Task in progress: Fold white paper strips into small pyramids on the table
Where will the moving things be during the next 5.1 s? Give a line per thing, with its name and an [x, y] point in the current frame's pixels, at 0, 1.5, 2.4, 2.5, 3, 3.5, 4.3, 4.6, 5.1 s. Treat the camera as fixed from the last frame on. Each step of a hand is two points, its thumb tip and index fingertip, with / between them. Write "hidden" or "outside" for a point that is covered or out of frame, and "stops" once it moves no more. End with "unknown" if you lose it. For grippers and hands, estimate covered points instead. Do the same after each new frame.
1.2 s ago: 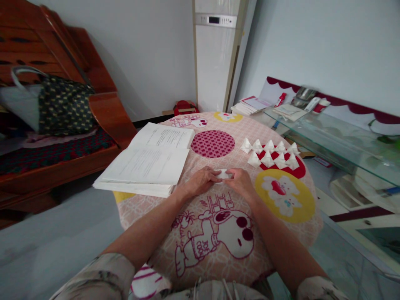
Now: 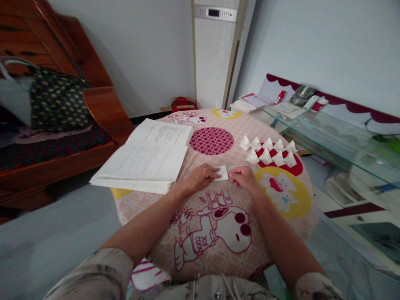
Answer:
left hand: [214, 178]/[222, 177] [213, 178]/[222, 175] [208, 179]/[220, 171] [208, 179]/[220, 171] [207, 179]/[220, 172] [205, 172]/[215, 163] [212, 174]/[217, 179] [210, 174]/[213, 178] [206, 179]/[216, 182]
right hand: [231, 175]/[230, 179] [228, 174]/[228, 174] [224, 179]/[224, 181] [230, 179]/[230, 180] [221, 178]/[221, 179] [229, 170]/[226, 170] [228, 163]/[230, 172] [229, 170]/[231, 175] [234, 172]/[236, 178]

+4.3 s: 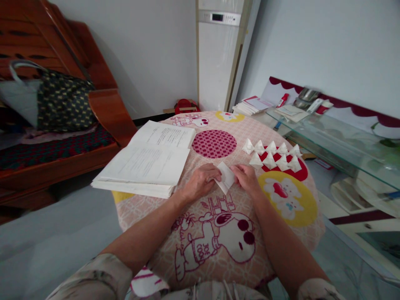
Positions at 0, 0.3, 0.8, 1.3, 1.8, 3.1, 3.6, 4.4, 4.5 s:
left hand: [215, 178]/[219, 183] [213, 177]/[216, 182] [208, 183]/[219, 186] [211, 186]/[220, 190] [218, 180]/[219, 183] stops
right hand: [231, 167]/[233, 176] [231, 174]/[234, 178] [236, 176]/[239, 182] [229, 180]/[226, 182] [227, 189]/[221, 185] [230, 195]/[227, 201] [230, 195]/[225, 199] stops

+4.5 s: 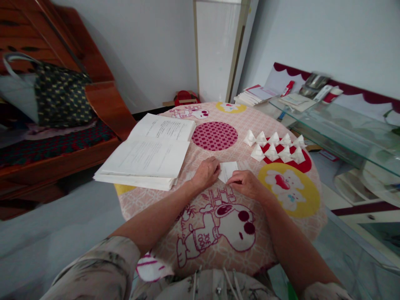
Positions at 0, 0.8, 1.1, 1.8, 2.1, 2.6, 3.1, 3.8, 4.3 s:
left hand: [218, 170]/[219, 172] [218, 170]/[219, 171] [218, 170]/[219, 172] [218, 169]/[219, 171] [215, 171]/[218, 164] [213, 170]/[217, 163] [210, 170]/[217, 161] [210, 170]/[216, 161] [202, 166]/[214, 160]
right hand: [232, 184]/[225, 188] [230, 182]/[222, 186] [231, 183]/[224, 187] [223, 180]/[221, 185] [223, 181]/[221, 186] [224, 181]/[221, 186] [222, 181]/[218, 183] [222, 182]/[224, 188] [224, 183]/[225, 189]

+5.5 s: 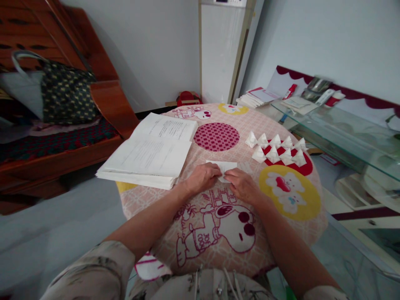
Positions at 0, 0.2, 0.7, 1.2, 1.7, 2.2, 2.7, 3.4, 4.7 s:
left hand: [217, 176]/[221, 178] [217, 179]/[222, 181] [218, 183]/[224, 187] [217, 183]/[222, 187] [216, 183]/[223, 183] [217, 186]/[224, 186] stops
right hand: [231, 183]/[223, 184] [233, 183]/[225, 184] [234, 173]/[233, 179] [225, 169]/[225, 173] [224, 168]/[224, 171] [225, 167]/[224, 171] [225, 167]/[225, 171] [225, 167]/[225, 171] [226, 167]/[222, 166]

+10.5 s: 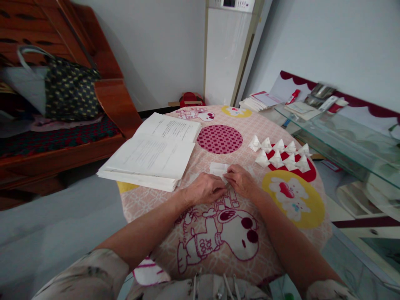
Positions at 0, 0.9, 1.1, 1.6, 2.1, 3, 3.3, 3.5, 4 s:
left hand: [226, 190]/[222, 194] [217, 180]/[223, 178] [220, 184]/[225, 179] [220, 183]/[226, 179] [220, 183]/[226, 180] [215, 170]/[218, 159] [220, 169]/[221, 154] [218, 168]/[219, 152] [204, 162]/[213, 155]
right hand: [227, 178]/[224, 183] [229, 180]/[227, 186] [233, 174]/[231, 179] [229, 169]/[228, 170] [231, 172]/[232, 172] [224, 174]/[226, 174] stops

